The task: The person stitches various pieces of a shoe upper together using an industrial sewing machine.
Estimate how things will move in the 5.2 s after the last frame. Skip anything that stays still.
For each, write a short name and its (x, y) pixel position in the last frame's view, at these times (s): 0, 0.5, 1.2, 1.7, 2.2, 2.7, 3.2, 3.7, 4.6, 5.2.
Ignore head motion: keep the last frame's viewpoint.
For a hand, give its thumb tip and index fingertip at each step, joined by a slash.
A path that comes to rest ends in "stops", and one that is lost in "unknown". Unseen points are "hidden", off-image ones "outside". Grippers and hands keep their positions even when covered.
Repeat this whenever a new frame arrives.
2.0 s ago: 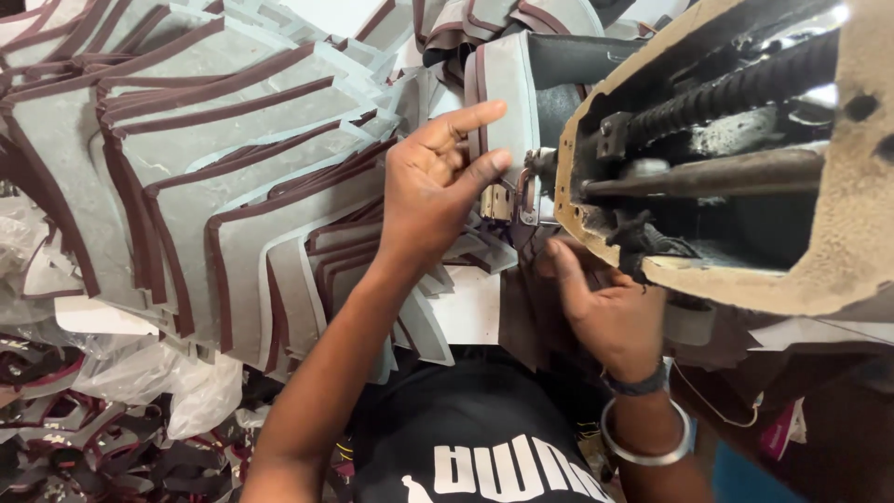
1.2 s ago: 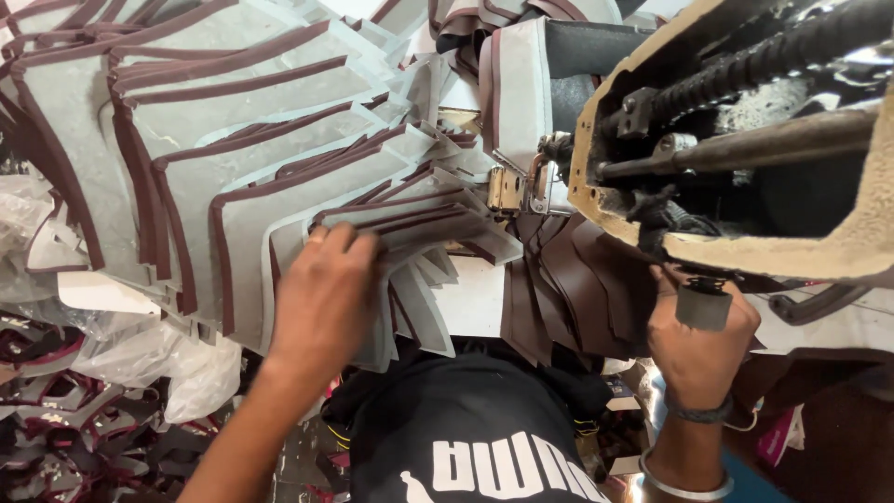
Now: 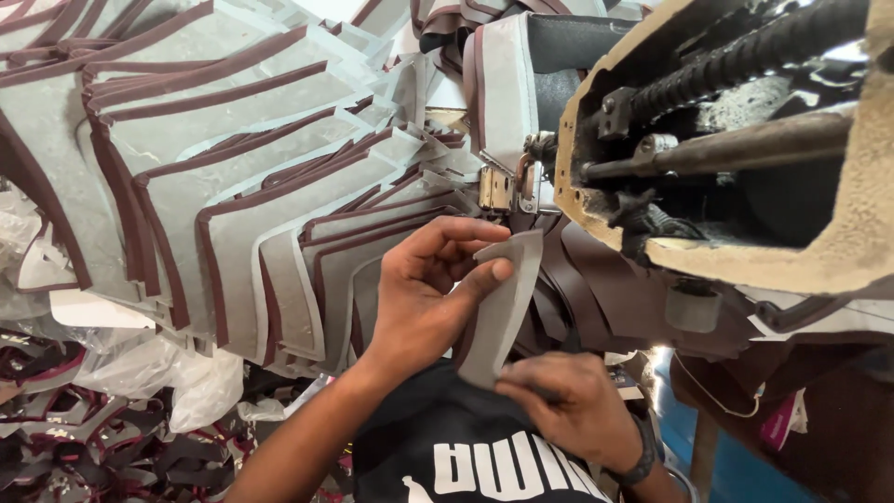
grey shoe upper piece with maroon trim: (501, 310) (486, 287) (514, 155) (506, 167) (504, 75) (479, 71) stops
grey shoe upper piece with maroon trim: hidden hidden hidden hidden hidden (248, 219) (274, 243) (508, 234) (483, 308) (511, 201)
dark brown lining piece: hidden hidden hidden hidden hidden hidden (544, 296) (502, 336) (442, 350) (481, 173)
left hand: (503, 267)/(503, 234) (504, 201)/(508, 176) (507, 241)/(506, 213) (478, 232)/(485, 200) (503, 220)/(508, 167) (486, 156)/(478, 92) (277, 238)/(242, 220) (478, 286)/(491, 274) (499, 223)/(505, 192) (499, 231)/(501, 202)
right hand: (508, 385)/(508, 371) (500, 374)/(501, 358) (560, 256)/(556, 233) (517, 276)/(528, 267) (526, 273)/(517, 268) (620, 262)/(656, 261) (566, 310)/(571, 299) (508, 323)/(513, 304) (499, 394)/(498, 376) (541, 289)/(533, 269)

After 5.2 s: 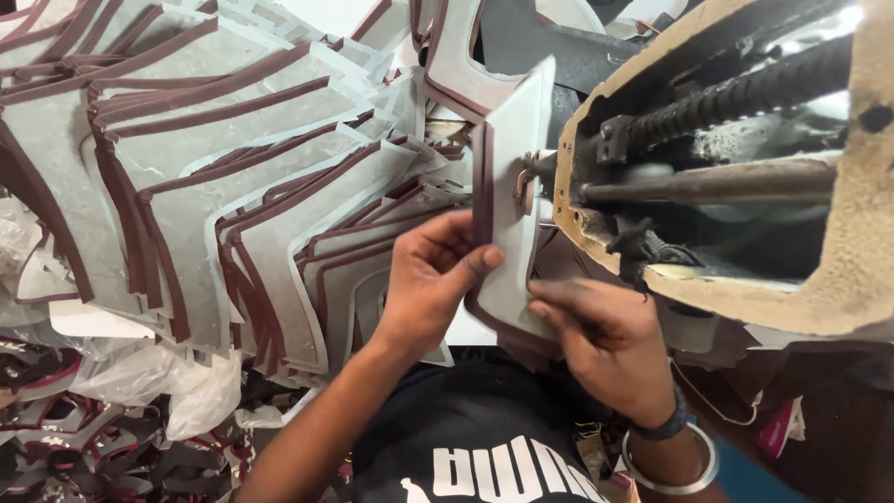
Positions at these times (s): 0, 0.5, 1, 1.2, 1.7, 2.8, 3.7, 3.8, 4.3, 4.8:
grey shoe upper piece with maroon trim: (508, 224) (518, 188) (508, 138) (509, 93) (488, 76) (479, 101) (479, 101) (479, 101) (479, 101) hidden
grey shoe upper piece with maroon trim: hidden hidden hidden hidden hidden (487, 265) (478, 325) (475, 323) (492, 243) (504, 179)
dark brown lining piece: (479, 196) (504, 259) (478, 159) (475, 115) hidden hidden hidden hidden hidden hidden
left hand: (497, 253)/(498, 224) (497, 211)/(482, 164) (483, 278)/(495, 248) (495, 253)/(503, 207) (496, 174)/(481, 106) (470, 300)/(481, 290) (500, 249)/(503, 228) (500, 239)/(503, 217) (489, 256)/(491, 220) (495, 252)/(493, 231)
right hand: (539, 309)/(531, 289) (542, 263)/(545, 246) (501, 303)/(500, 298) (516, 288)/(505, 283) (610, 273)/(646, 268) (514, 320)/(507, 307) (490, 410)/(488, 393) (489, 405)/(487, 388) (521, 335)/(515, 313) (562, 274)/(547, 252)

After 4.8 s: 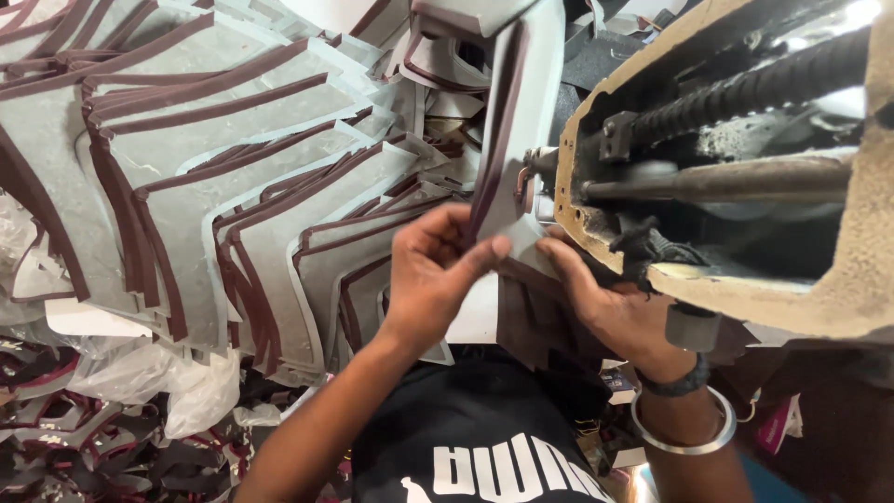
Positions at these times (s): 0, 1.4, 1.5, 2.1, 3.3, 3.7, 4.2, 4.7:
grey shoe upper piece with maroon trim: (511, 175) (497, 86) (490, 92) stops
grey shoe upper piece with maroon trim: (177, 207) (177, 207) (177, 207) (188, 205) (349, 239) (493, 267) (494, 333) (488, 316)
dark brown lining piece: hidden hidden hidden (540, 296) (515, 297) (516, 374) (459, 361) (448, 357)
left hand: (504, 248)/(501, 227) (501, 174)/(483, 105) (490, 192)/(466, 122) (261, 249)/(223, 207) (343, 255)/(339, 241) (481, 296)/(491, 286) (498, 288)/(499, 251) (504, 226)/(510, 205)
right hand: (570, 271)/(554, 249) (635, 276)/(668, 279) (647, 274)/(661, 283) (575, 313)/(587, 292) (538, 317)/(546, 311) (521, 341)/(518, 331) (495, 409)/(500, 399) (500, 405)/(500, 387)

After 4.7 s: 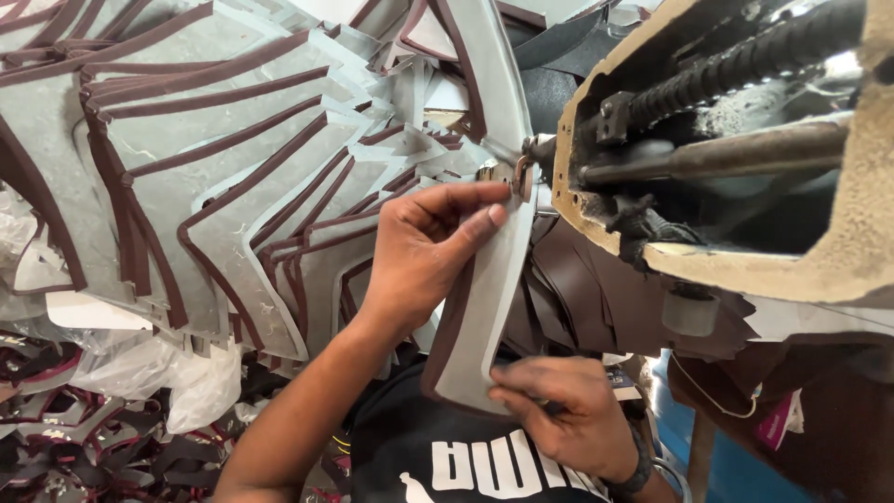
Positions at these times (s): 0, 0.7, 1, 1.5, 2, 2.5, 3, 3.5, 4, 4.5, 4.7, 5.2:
grey shoe upper piece with maroon trim: (482, 307) (500, 195) (508, 182) (497, 157) (501, 79) (487, 76) stops
grey shoe upper piece with maroon trim: hidden hidden hidden hidden hidden (354, 227) (308, 237) (482, 243) (490, 312) (481, 307) (484, 284) (499, 191)
dark brown lining piece: (440, 349) (474, 181) (484, 168) (471, 158) (469, 66) (459, 72) (459, 72) (459, 72) (459, 72) (459, 72) (459, 72) hidden
left hand: (499, 215)/(505, 195) (492, 250)/(493, 229) (504, 206)/(498, 181) (474, 255)/(484, 232) (501, 187)/(502, 141) (392, 236)/(382, 216) (304, 242)/(291, 227) (474, 293)/(481, 276) (490, 281)/(495, 246) (496, 223)/(501, 196) (494, 197)/(494, 159) (489, 254)/(491, 225)
right hand: (496, 398)/(497, 380) (540, 274)/(536, 250) (553, 252)/(550, 231) (499, 293)/(511, 283) (519, 227)/(514, 227) (599, 258)/(647, 258) (640, 272)/(682, 288) (528, 307)/(524, 293) (507, 376)/(501, 361) (494, 389)/(494, 371) (505, 362)/(502, 342) (533, 281)/(532, 257)

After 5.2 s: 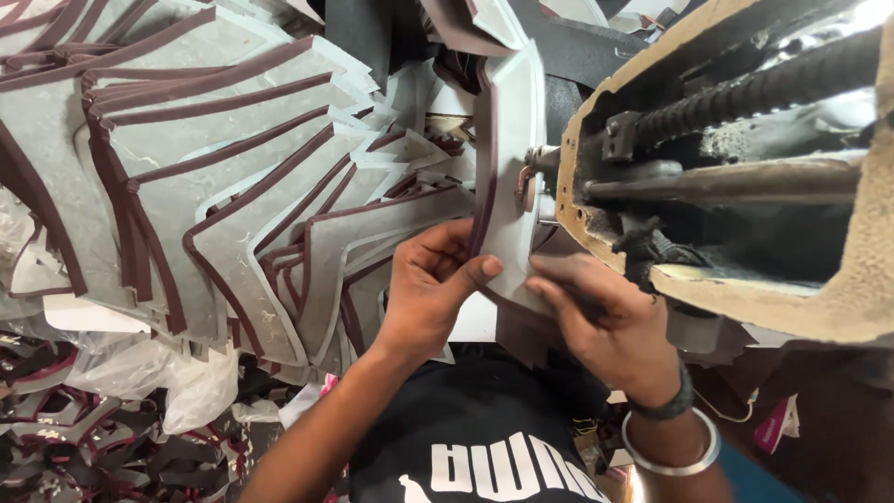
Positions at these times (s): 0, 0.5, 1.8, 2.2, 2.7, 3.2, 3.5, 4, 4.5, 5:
grey shoe upper piece with maroon trim: (508, 203) (508, 200) (494, 66) stops
grey shoe upper piece with maroon trim: hidden hidden (394, 222) (317, 234) (505, 244) (489, 306) (488, 323) (495, 293) (510, 207) (523, 193)
left hand: (495, 263)/(496, 233) (494, 207)/(465, 140) (409, 228)/(397, 192) (314, 223)/(295, 213) (471, 291)/(485, 272) (482, 287)/(485, 254) (498, 273)/(501, 241) (507, 226)/(501, 180) (497, 267)/(500, 237) (505, 207)/(486, 144)
right hand: (538, 290)/(537, 267) (528, 271)/(535, 258) (637, 287)/(679, 288) (659, 279)/(673, 275) (559, 295)/(554, 281) (503, 373)/(507, 361) (491, 407)/(499, 395) (508, 382)/(509, 364) (538, 296)/(539, 278) (538, 260)/(546, 248)

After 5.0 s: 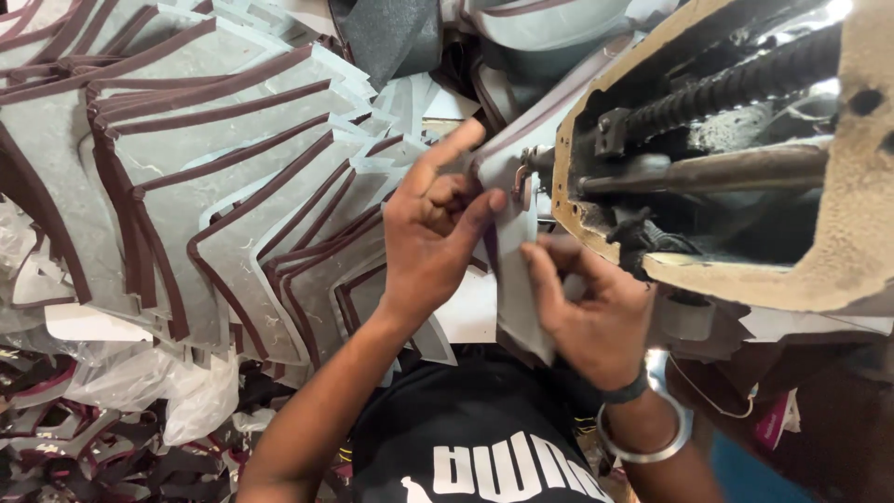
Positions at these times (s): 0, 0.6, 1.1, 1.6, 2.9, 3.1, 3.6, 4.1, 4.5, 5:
grey shoe upper piece with maroon trim: (514, 189) (499, 153) (498, 110) (482, 147) (482, 147) (482, 147) (482, 147) hidden hidden hidden
grey shoe upper piece with maroon trim: hidden hidden hidden (341, 253) (486, 314) (486, 325) (472, 322) (494, 239) (504, 161) (505, 186)
left hand: (497, 203)/(477, 143) (489, 254)/(495, 209) (500, 156)/(486, 95) (339, 285)/(327, 247) (479, 304)/(480, 288) (482, 299)/(485, 265) (490, 250)/(496, 217) (494, 200)/(486, 151) (500, 244)/(497, 211) (479, 236)/(482, 201)
right hand: (532, 256)/(539, 243) (513, 288)/(510, 281) (616, 267)/(640, 255) (669, 293)/(671, 284) (495, 379)/(498, 367) (493, 394)/(499, 382) (484, 401)/(484, 385) (525, 312)/(519, 293) (544, 254)/(543, 236) (503, 286)/(512, 279)

